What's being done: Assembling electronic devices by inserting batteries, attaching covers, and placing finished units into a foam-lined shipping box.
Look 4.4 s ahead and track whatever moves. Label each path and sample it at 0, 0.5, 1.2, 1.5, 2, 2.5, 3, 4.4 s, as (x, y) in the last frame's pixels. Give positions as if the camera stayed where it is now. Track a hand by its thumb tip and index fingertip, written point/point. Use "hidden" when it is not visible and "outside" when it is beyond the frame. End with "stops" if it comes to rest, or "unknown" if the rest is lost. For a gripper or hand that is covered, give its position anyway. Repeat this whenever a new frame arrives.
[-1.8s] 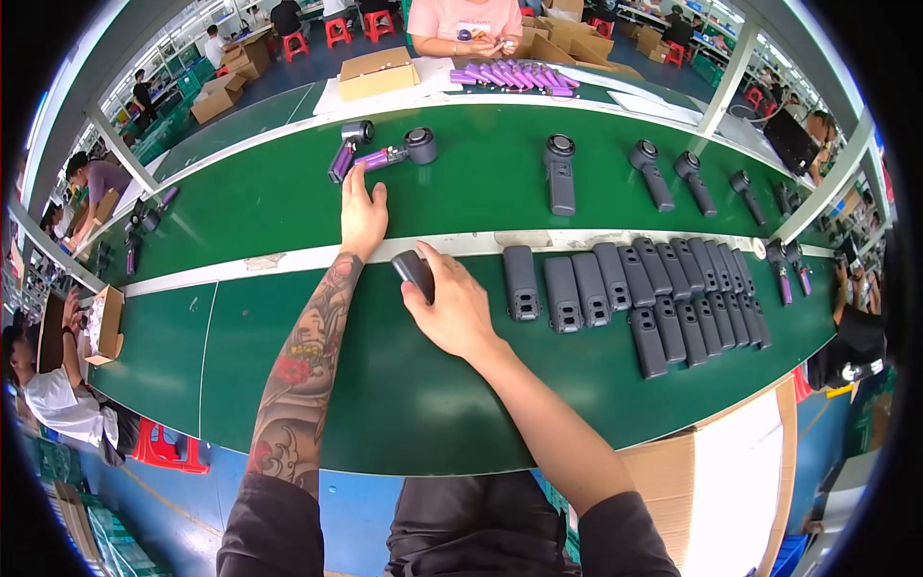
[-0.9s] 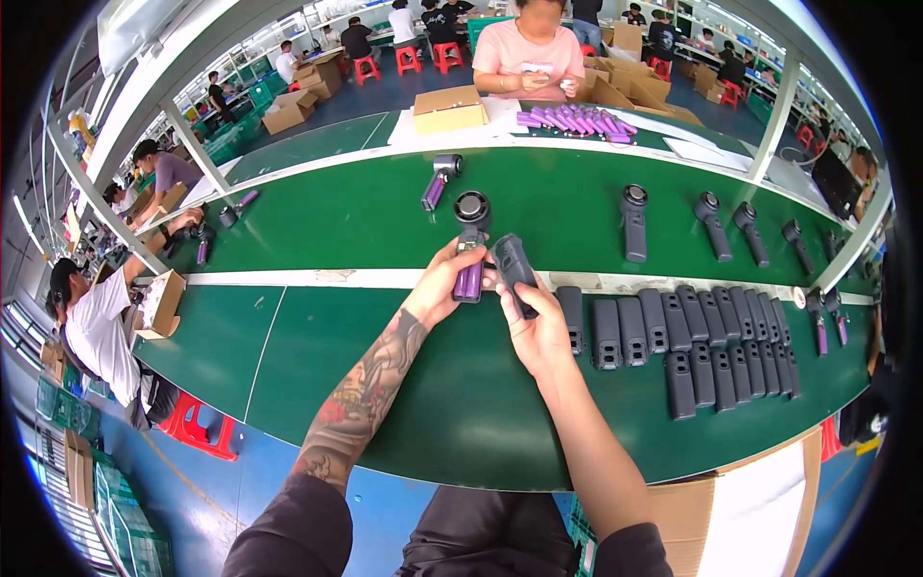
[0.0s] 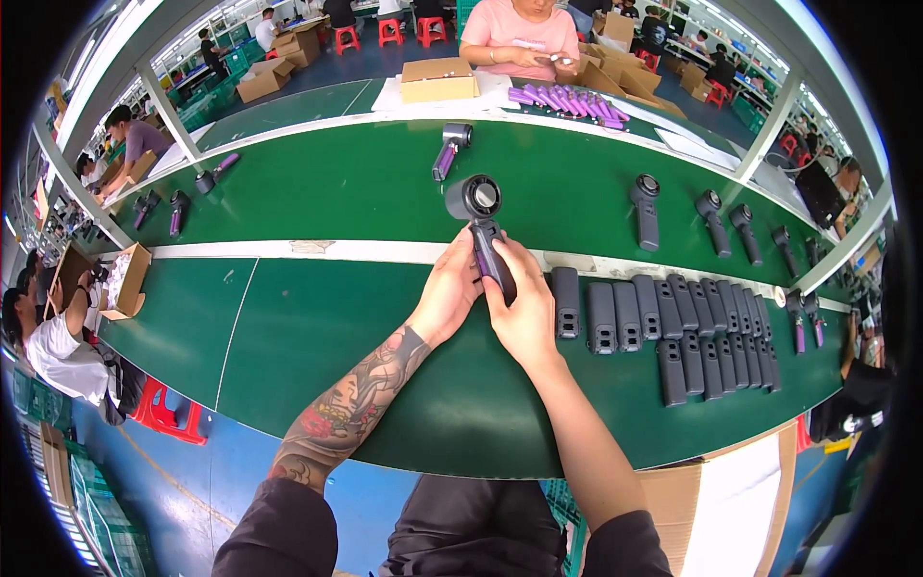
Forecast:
handheld fan with purple battery: (483, 231) (501, 236) (520, 238) (556, 242) (566, 229) (603, 180) stops
handheld fan with purple battery: (450, 150) (450, 150) (450, 150) (450, 150) (507, 144) (482, 191) (453, 246) (467, 239)
dark gray handle cover: (495, 264) (504, 267) (519, 267) (549, 269) (538, 255) (575, 190) stops
dark gray handle cover: (565, 301) (565, 301) (565, 301) (565, 301) (565, 301) (565, 301) (511, 278) (480, 274)
left hand: (470, 238)/(494, 231) (503, 260)/(507, 236) (497, 257)/(501, 250) (481, 192)/(456, 175) (477, 167)/(467, 173) (433, 233)/(445, 223) (433, 280)/(442, 234) (456, 260)/(462, 236)
right hand: (491, 286)/(500, 244) (490, 292)/(506, 241) (499, 277)/(501, 247) (543, 251)/(519, 252) (505, 255)/(490, 262) (527, 281)/(545, 244) (504, 289)/(521, 248) (474, 292)/(486, 249)

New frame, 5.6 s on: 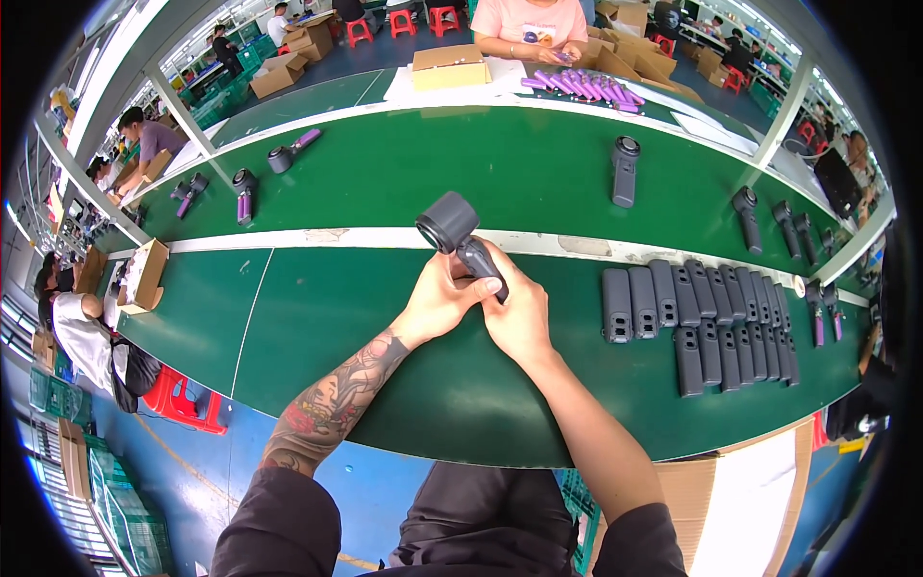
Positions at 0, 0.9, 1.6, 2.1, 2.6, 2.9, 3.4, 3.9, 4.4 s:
handheld fan with purple battery: (464, 245) (518, 231) (592, 162) stops
dark gray handle cover: (483, 270) (521, 259) (691, 197) stops
left hand: (490, 286)/(492, 254) (470, 253)/(490, 248) (479, 251)/(497, 249) (456, 216)/(472, 218) (423, 194)/(435, 194) (409, 185)/(420, 186) (393, 180)/(402, 180) (394, 181)/(405, 181) (401, 183)/(411, 182)
right hand: (488, 295)/(484, 246) (505, 251)/(506, 253) (573, 239)/(583, 226) (666, 355)/(667, 324) outside outside outside outside outside

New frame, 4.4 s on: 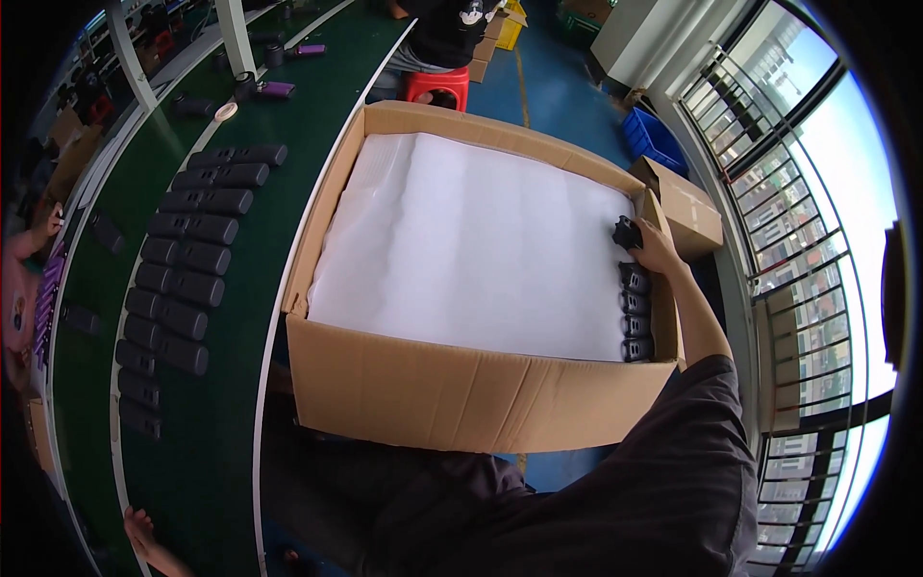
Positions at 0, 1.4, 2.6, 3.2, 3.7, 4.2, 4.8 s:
bunch of dark gray covers: (627, 234) (629, 263) (357, 259) (191, 436) (178, 412) (182, 398) hidden
right hand: (634, 250)/(632, 223) (642, 272)/(643, 245) (368, 277)/(345, 231) (194, 492)/(176, 444) (193, 457)/(166, 401) (180, 424)/(159, 387) (131, 430)/(124, 408)

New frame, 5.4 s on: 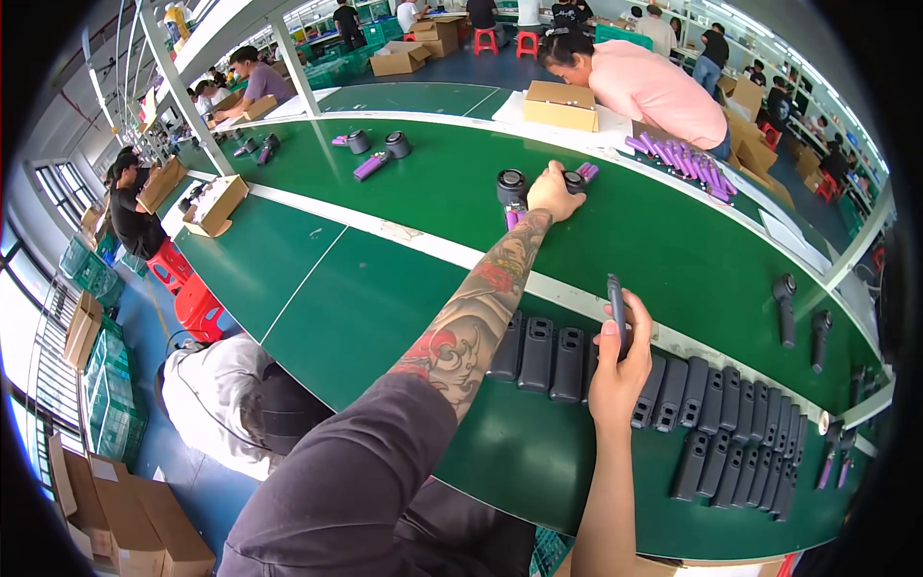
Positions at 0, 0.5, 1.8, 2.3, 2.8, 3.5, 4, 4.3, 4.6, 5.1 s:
handheld fan with purple battery: (580, 177) (610, 226) (661, 281) (630, 274) (668, 292) (758, 297) stops
handheld fan with purple battery: (513, 201) (513, 201) (513, 201) (513, 201) (598, 213) (461, 224) (447, 232) (517, 256) (506, 250) (548, 231)
dark gray handle cover: (616, 310) (652, 322) (656, 314) (630, 308) (660, 307) (758, 310) stops
dark gray handle cover: (506, 348) (506, 348) (506, 348) (506, 348) (506, 348) (520, 304) (515, 298) (545, 291) (508, 282) (561, 267)
left hand: (577, 196)/(557, 170) (586, 176)/(619, 188) (650, 312)/(667, 265) (629, 323)/(646, 289) (611, 243)/(580, 213) (464, 224)/(468, 219) (436, 222)/(452, 223) (494, 259)/(519, 252) (501, 270)/(525, 255) (507, 243)/(520, 233)
right hand: (614, 326)/(626, 294) (641, 340)/(662, 308) (628, 328)/(646, 297) (614, 325)/(640, 289) (651, 303)/(637, 304) (477, 330)/(498, 310) (489, 320)/(495, 285) (527, 319)/(545, 277) (501, 325)/(516, 283) (505, 282)/(541, 232)

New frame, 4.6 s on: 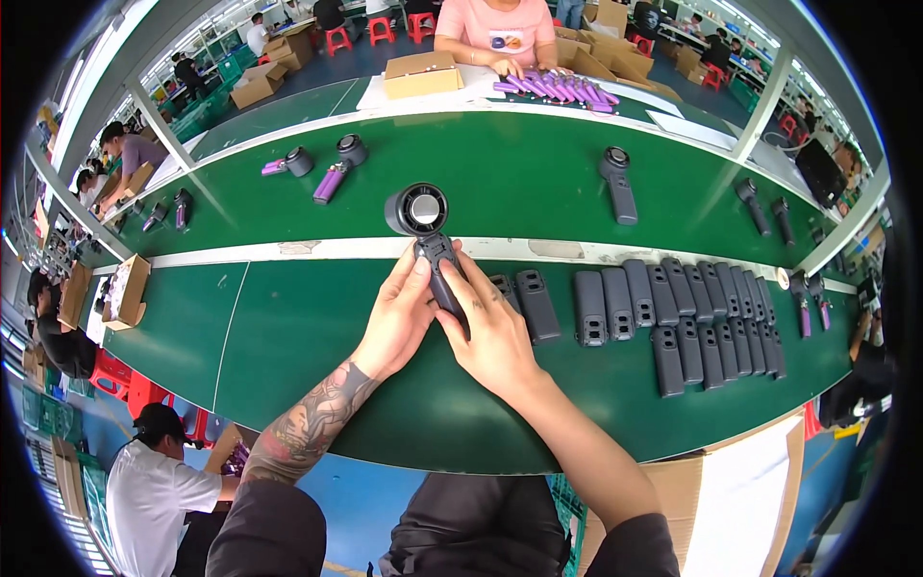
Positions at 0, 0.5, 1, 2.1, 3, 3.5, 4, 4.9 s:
handheld fan with purple battery: (431, 245) (453, 203) (459, 193) hidden (586, 180) stops
dark gray handle cover: (444, 277) (485, 236) (491, 219) hidden (590, 195) stops
bunch of dark gray covers: outside outside outside outside outside (755, 422) (523, 295) hidden
left hand: (426, 261)/(442, 235) (418, 229)/(427, 214) (452, 225)/(436, 205) (396, 134)/(401, 135) (396, 180)/(410, 182) (528, 323)/(547, 280) (494, 284)/(504, 261) (415, 290)/(412, 261)
right hand: (446, 315)/(446, 268) (432, 270)/(449, 205) (454, 251)/(455, 198) outside outside (744, 437)/(734, 388) (527, 278)/(514, 263) (493, 228)/(479, 218)

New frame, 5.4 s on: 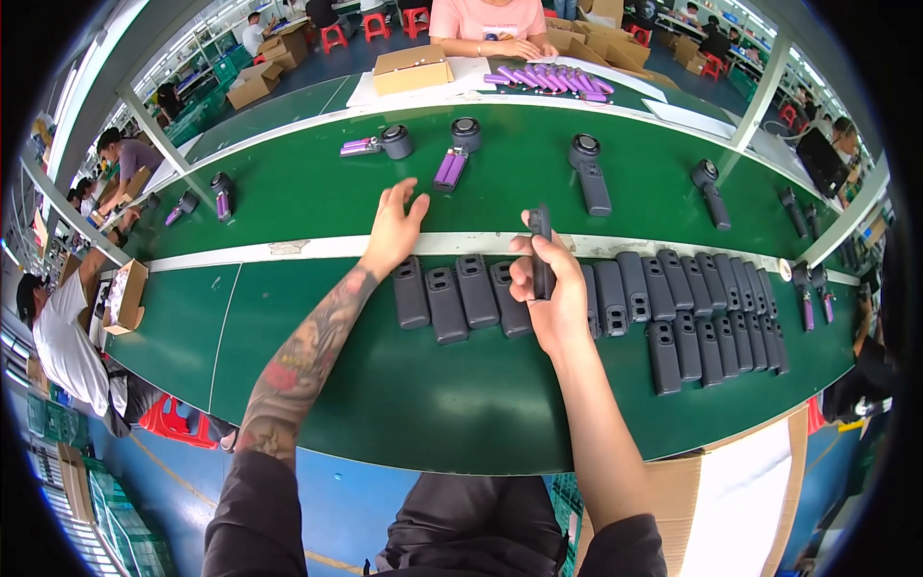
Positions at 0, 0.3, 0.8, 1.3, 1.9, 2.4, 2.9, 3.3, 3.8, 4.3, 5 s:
handheld fan with purple battery: (457, 153) (454, 147) (481, 175) (515, 197) (522, 195) (537, 207) (606, 174) stops
handheld fan with purple battery: (379, 143) (379, 143) (379, 143) (379, 143) (379, 143) (379, 143) (426, 139) (393, 178) (368, 225) (385, 234) (399, 251)
dark gray handle cover: (541, 254) (529, 240) (544, 223) (529, 236) (532, 232) (542, 234) (605, 192) stops
dark gray handle cover: (410, 293) (410, 293) (410, 293) (410, 293) (410, 293) (410, 293) (410, 293) (367, 317) (353, 374) (447, 275) (415, 288)
left hand: (424, 200)/(414, 186) (458, 165)/(437, 150) (475, 175)/(488, 173) (489, 202)/(509, 195) (519, 234)/(516, 190) (488, 190)/(487, 183) (413, 158)/(415, 128) (402, 200)/(395, 198) (371, 216)/(382, 213) (374, 230)/(398, 218) (433, 264)/(442, 231)
right hand: (545, 237)/(526, 226) (534, 231)/(519, 216) (518, 240)/(529, 212) (510, 248)/(527, 210) (507, 255)/(531, 198) (519, 251)/(523, 221) (462, 267)/(469, 223) (361, 374)/(362, 339) (378, 373)/(371, 357) (457, 291)/(461, 249) (444, 296)/(452, 241)

